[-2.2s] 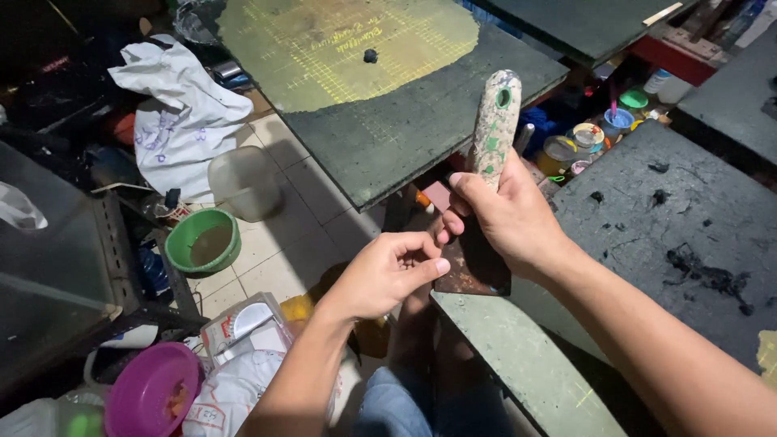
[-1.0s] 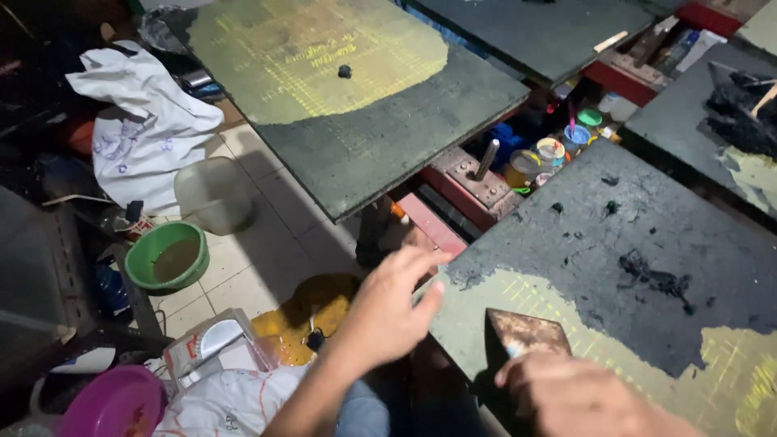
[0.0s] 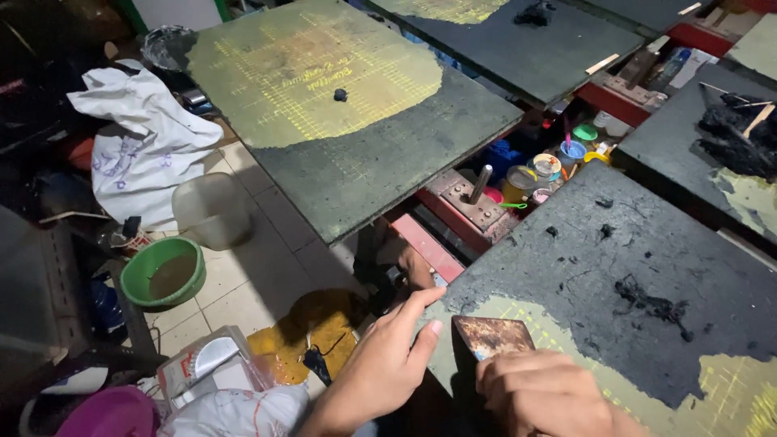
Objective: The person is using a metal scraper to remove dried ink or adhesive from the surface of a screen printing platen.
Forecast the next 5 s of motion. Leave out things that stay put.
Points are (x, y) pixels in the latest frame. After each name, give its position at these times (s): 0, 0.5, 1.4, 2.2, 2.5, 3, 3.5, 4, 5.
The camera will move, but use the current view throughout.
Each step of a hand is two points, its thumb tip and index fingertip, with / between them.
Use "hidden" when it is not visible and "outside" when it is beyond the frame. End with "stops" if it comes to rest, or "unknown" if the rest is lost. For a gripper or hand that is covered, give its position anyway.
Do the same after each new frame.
rusty metal scraper with paint-speckled handle: (516, 376) (510, 378) (600, 353) (496, 209) (496, 206) (488, 212) (541, 206) (540, 222) (534, 212)
left hand: (437, 323)/(443, 293) (436, 326)/(444, 295) (469, 344)/(484, 332) (449, 260)/(446, 244) (446, 261)/(450, 249) (438, 266)/(443, 252) (484, 259)/(486, 263) (479, 263)/(484, 260) (479, 257)/(475, 264)
right hand: (517, 427)/outside outside (578, 395)/(530, 327) (524, 125)/(500, 145) (526, 124)/(502, 143) (515, 130)/(495, 149) (554, 112)/(539, 137) (563, 135)/(554, 154) (557, 132)/(541, 153)

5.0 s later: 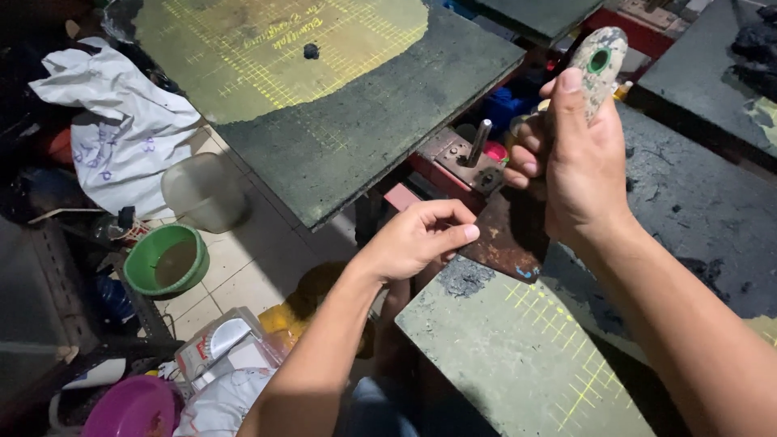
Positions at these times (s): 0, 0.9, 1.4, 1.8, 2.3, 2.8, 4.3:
left hand: (477, 233)/(473, 240) (476, 230)/(469, 240) (476, 230)/(465, 240) (480, 231)/(467, 242) (473, 228)/(460, 239) (466, 229)/(453, 240) (463, 243)/(470, 246)
right hand: (568, 71)/(547, 100) (559, 75)/(556, 109) (562, 74)/(550, 106) (556, 84)/(561, 120) (543, 78)/(557, 109) (523, 82)/(542, 108) (519, 118)/(543, 129)

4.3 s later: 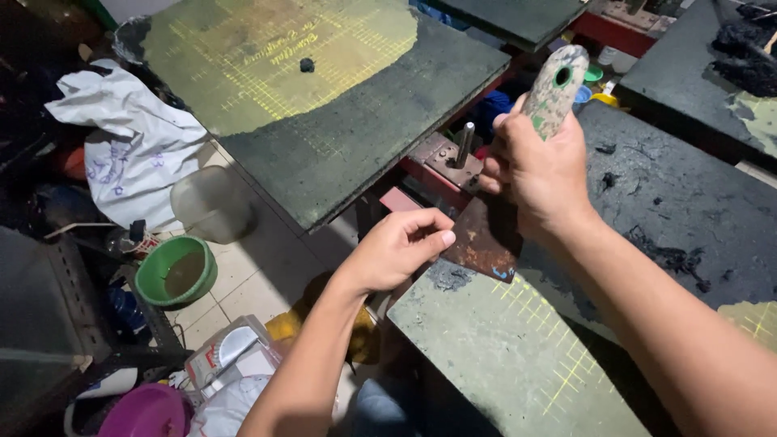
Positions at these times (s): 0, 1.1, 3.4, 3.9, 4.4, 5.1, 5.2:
rusty metal scraper with paint-speckled handle: (514, 180) (520, 185) (553, 344) (558, 331) (555, 335) (556, 341) (557, 342)
left hand: (450, 237)/(457, 240) (460, 248)/(462, 252) (544, 363)/(532, 328) (556, 345)/(542, 314) (533, 337)/(532, 313) (531, 340)/(536, 323) (534, 343)/(535, 321)

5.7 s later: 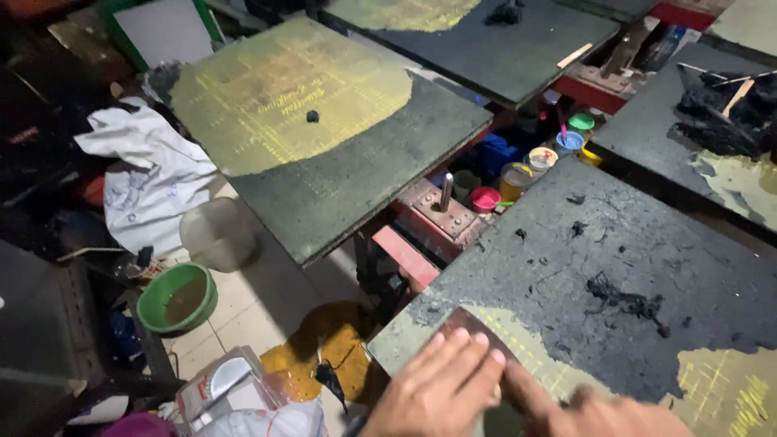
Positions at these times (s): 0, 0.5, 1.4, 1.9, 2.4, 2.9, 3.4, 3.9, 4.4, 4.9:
rusty metal scraper with paint-speckled handle: (516, 379) (519, 372) (529, 386) (515, 380) (513, 382) (506, 351) (524, 385) (516, 381) stops
left hand: (498, 399)/(499, 356) (500, 373)/(500, 346) (501, 404)/(507, 367) (464, 387)/(491, 353) (462, 389)/(492, 353) (462, 377)/(470, 335) (488, 413)/(499, 381) (476, 392)/(490, 372) (477, 384)/(491, 367) (469, 394)/(486, 370)
right hand: (513, 419)/(496, 346) outside/(507, 358) outside/(520, 361) outside/(499, 348) outside/(505, 361) (518, 386)/(498, 320) (556, 432)/(527, 357) (529, 423)/(512, 355) (518, 421)/(507, 349) (507, 436)/(500, 352)

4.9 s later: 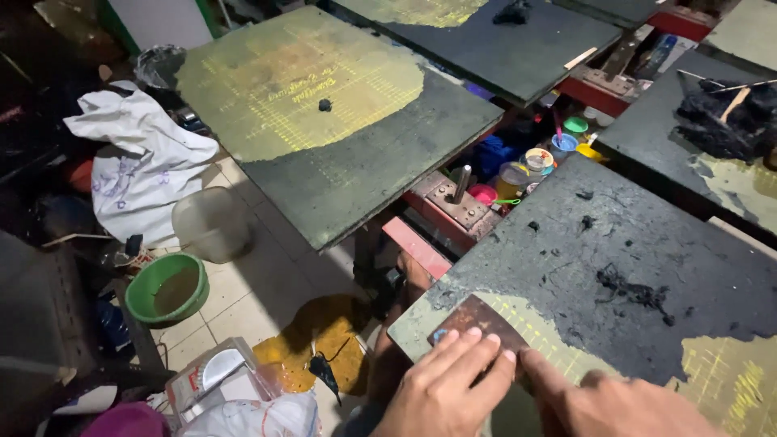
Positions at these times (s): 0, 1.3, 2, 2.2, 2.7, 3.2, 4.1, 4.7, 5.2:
rusty metal scraper with paint-speckled handle: (531, 368) (520, 205) (490, 204) (490, 204) (486, 209) (504, 203) (488, 212) (494, 213) (490, 217)
left hand: (491, 377)/(507, 355) (447, 258)/(450, 242) (446, 253)/(448, 242) (445, 253)/(447, 243) (441, 256)/(442, 243) (449, 251)/(451, 234) (434, 255)/(444, 231) (440, 260)/(442, 251) (439, 263)/(442, 259)
right hand: (525, 419)/(514, 340) (574, 113)/(533, 134) (531, 116)/(501, 142) (532, 117)/(502, 141) (532, 124)/(503, 144) (567, 112)/(526, 133) (542, 124)/(504, 149) (511, 120)/(502, 149) (487, 140)/(501, 157)

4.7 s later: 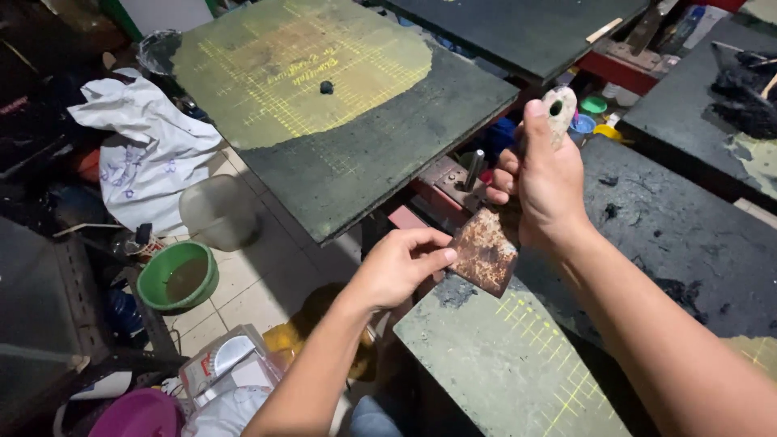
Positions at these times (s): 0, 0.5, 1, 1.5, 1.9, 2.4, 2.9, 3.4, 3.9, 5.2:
rusty metal scraper with paint-speckled handle: (512, 202) (507, 206) (512, 199) (509, 201) (502, 201) (522, 194) (529, 202) (528, 206) (532, 200) (517, 202)
left hand: (453, 254)/(455, 243) (451, 257)/(455, 253) (456, 255)/(462, 254) (445, 261)/(457, 258) (444, 266)/(457, 262) (463, 266)/(472, 253) (445, 310)/(447, 269) (442, 312)/(447, 271) (442, 313)/(448, 271) (476, 258)/(473, 256)
right hand: (533, 98)/(521, 130) (505, 121)/(520, 139) (515, 107)/(529, 133) (499, 115)/(512, 143) (494, 116)/(504, 149) (515, 106)/(532, 136) (521, 125)/(540, 138) (520, 131)/(539, 145) (523, 131)/(544, 140) (496, 129)/(509, 141)

